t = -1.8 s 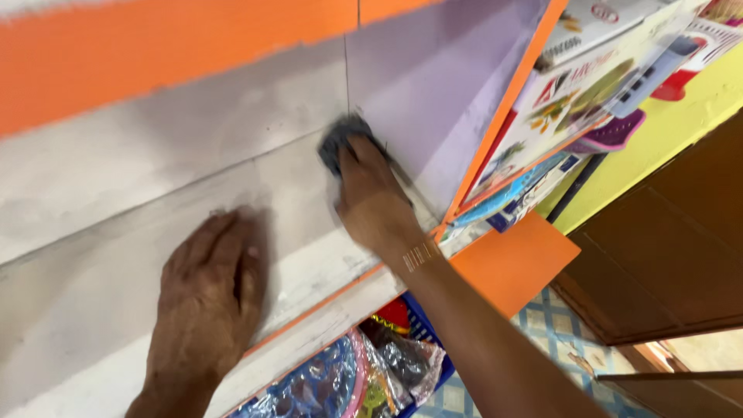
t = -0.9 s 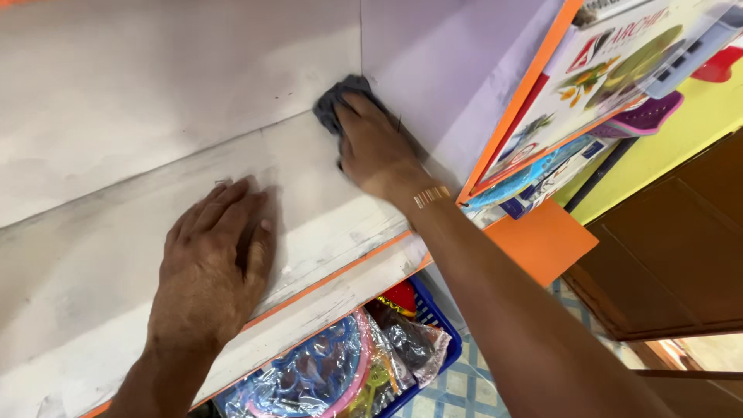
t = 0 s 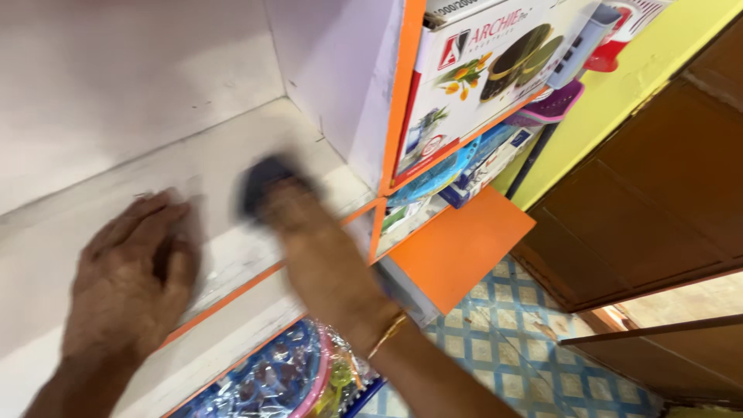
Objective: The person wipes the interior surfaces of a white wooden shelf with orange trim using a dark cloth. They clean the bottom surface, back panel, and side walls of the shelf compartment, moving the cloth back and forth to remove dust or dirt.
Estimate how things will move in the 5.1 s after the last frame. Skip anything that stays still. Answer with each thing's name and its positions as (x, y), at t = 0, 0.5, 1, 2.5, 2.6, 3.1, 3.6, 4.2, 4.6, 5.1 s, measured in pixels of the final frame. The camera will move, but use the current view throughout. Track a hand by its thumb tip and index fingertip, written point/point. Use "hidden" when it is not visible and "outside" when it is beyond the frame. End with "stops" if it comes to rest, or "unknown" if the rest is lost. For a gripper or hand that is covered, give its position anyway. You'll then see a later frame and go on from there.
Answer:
dark gray cloth: (273, 189) (264, 214) (273, 204) (180, 190) (180, 190) (265, 136) (220, 140) (256, 109) (89, 203) (190, 156)
left hand: (177, 242)/(178, 209) (173, 236)/(180, 208) (166, 241)/(178, 208) (153, 231)/(74, 187) (153, 226)/(76, 183) (278, 198)/(273, 147) (265, 167)/(242, 141) (294, 159)/(292, 115) (157, 214)/(116, 199) (223, 210)/(211, 164)
right hand: (305, 242)/(287, 197) (316, 251)/(285, 205) (304, 248)/(271, 200) (284, 160)/(260, 124) (297, 155)/(273, 126) (308, 146)/(286, 109) (307, 158)/(291, 106) (292, 139)/(287, 107) (288, 145)/(282, 127) (289, 140)/(282, 131)

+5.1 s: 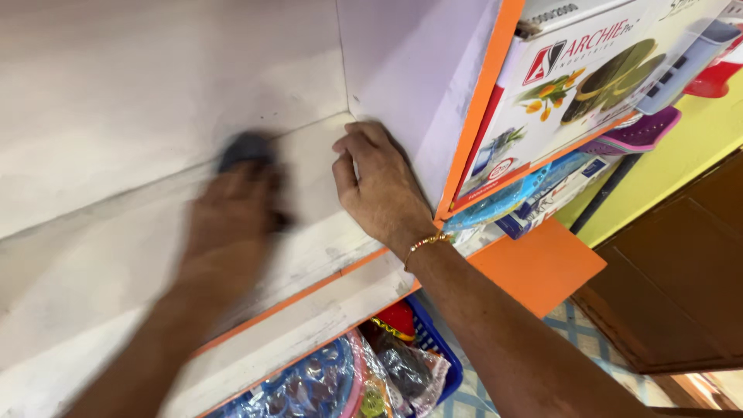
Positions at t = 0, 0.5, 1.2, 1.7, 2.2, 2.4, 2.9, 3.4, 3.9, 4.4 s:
dark gray cloth: (251, 165) (237, 63) (293, 26) outside (131, 19) (236, 127) (256, 123) (315, 90) (313, 72) (296, 186)
left hand: (274, 220)/(268, 174) (239, 83)/(267, 42) (269, 16)/outside (264, 71)/(311, 44) (197, 120)/(228, 73) (205, 158)/(249, 131) (213, 152)/(272, 130) (276, 84)/(311, 51) (294, 138)/(334, 89) (146, 243)/(144, 211)
right hand: (345, 155)/(340, 146) (343, 145)/(340, 110) (353, 149)/(345, 137) (353, 153)/(344, 138) (348, 150)/(340, 136) (351, 155)/(341, 141) (354, 155)/(345, 143) (351, 156)/(342, 143) (356, 155)/(344, 117) (311, 153)/(315, 117)

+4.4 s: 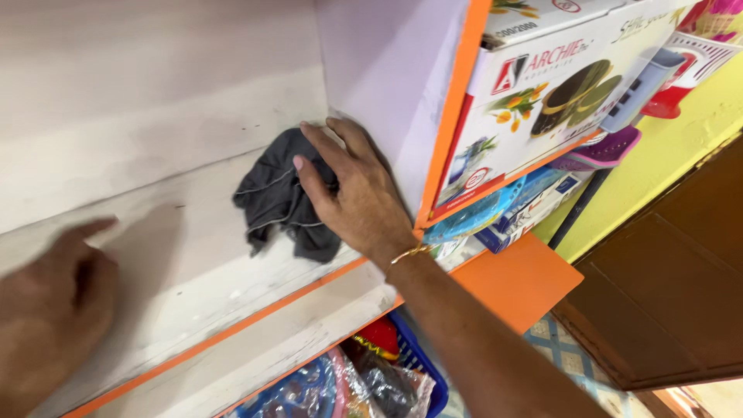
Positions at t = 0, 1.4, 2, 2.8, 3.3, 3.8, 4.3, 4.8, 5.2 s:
dark gray cloth: (290, 193) (336, 194) (315, 182) (322, 108) outside (368, 11) (375, 19) (410, 168) (399, 140)
left hand: (137, 250)/(136, 218) (106, 287)/(108, 221) (115, 294)/(97, 214) (319, 140)/(307, 153) (425, 57)/(408, 31) (381, 64)/(377, 59) (399, 40)/(392, 27) (392, 203)/(388, 168) (403, 195)/(382, 157)
right hand: (306, 161)/(311, 125) (336, 211)/(349, 169) (301, 197)/(320, 153) (315, 225)/(302, 198) (320, 207)/(295, 188) (305, 218)/(295, 173) (317, 211)/(304, 184) (324, 207)/(313, 183) (303, 208)/(305, 195)

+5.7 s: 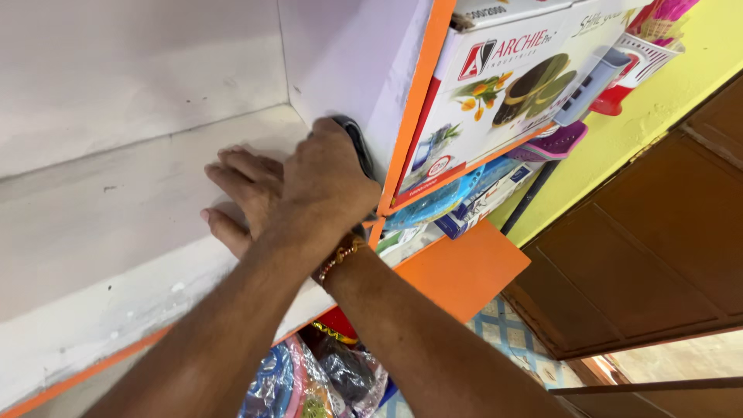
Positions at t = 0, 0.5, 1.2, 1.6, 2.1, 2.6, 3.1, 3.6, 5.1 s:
dark gray cloth: (355, 142) (329, 30) (339, 19) (292, 71) (287, 63) (281, 56) (275, 48) (310, 111) hidden
left hand: (360, 177)/(328, 147) (341, 107)/(318, 76) (337, 153)/(328, 136) (341, 115)/(328, 104) (327, 37)/(316, 10) outside (311, 112)/(285, 71) (287, 117)/(296, 136) (161, 280)/(158, 276)
right hand: (218, 221)/(222, 170) (213, 226)/(219, 183) (233, 202)/(232, 172) (226, 214)/(221, 174) (217, 215)/(216, 186) (232, 233)/(227, 183) (242, 233)/(229, 197) (255, 201)/(259, 147) (200, 282)/(175, 268)

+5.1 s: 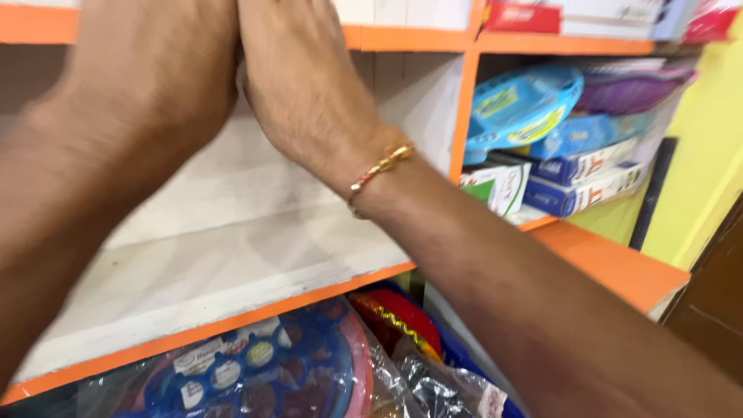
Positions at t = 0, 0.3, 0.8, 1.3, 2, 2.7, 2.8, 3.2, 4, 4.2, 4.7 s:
dark gray cloth: hidden outside (223, 1) outside (178, 41) (259, 83) (291, 64) (434, 67) (340, 34) (353, 52) (129, 52)
left hand: (227, 49)/(226, 30) (214, 75)/(220, 69) (207, 65)/(214, 70) (208, 63)/(223, 68) (96, 72)/(131, 58) (109, 92)/(130, 79) (132, 85)/(147, 60) (278, 119)/(322, 50) (296, 107)/(302, 57) (281, 119)/(298, 39) outside
right hand: (261, 46)/outside (272, 67)/outside (255, 62)/outside (245, 46)/outside (244, 94)/(205, 30) (287, 122)/(250, 56) (327, 114)/(295, 47) (443, 82)/(447, 38) (361, 71)/(359, 14) (357, 80)/(354, 21) (153, 108)/(132, 46)

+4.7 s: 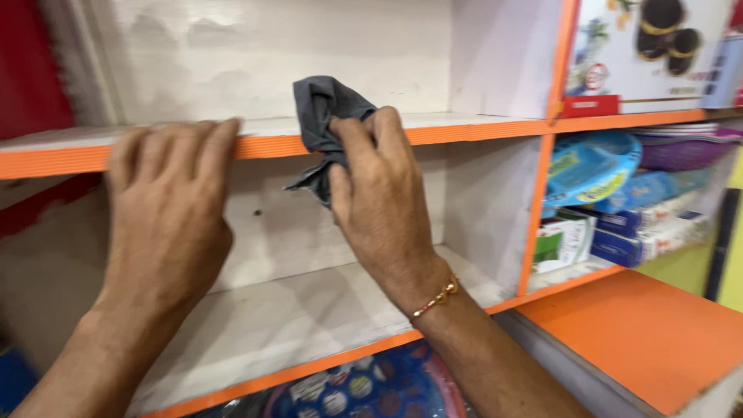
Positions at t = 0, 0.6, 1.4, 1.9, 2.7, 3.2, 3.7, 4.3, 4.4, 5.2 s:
dark gray cloth: (326, 130) (185, 107) (128, 127) (99, 85) (148, 84) (97, 75) outside (250, 170) (246, 197) (201, 188)
left hand: (188, 188)/(228, 122) (138, 168)/(147, 103) (91, 188)/(98, 130) (97, 161)/(82, 126) unknown
right hand: (333, 168)/(332, 126) (223, 159)/(206, 107) (189, 187)/(168, 138) (141, 172)/(118, 126) outside (138, 149)/(99, 76) outside (269, 197)/(267, 171) (269, 213)/(264, 187) (190, 208)/(181, 197)

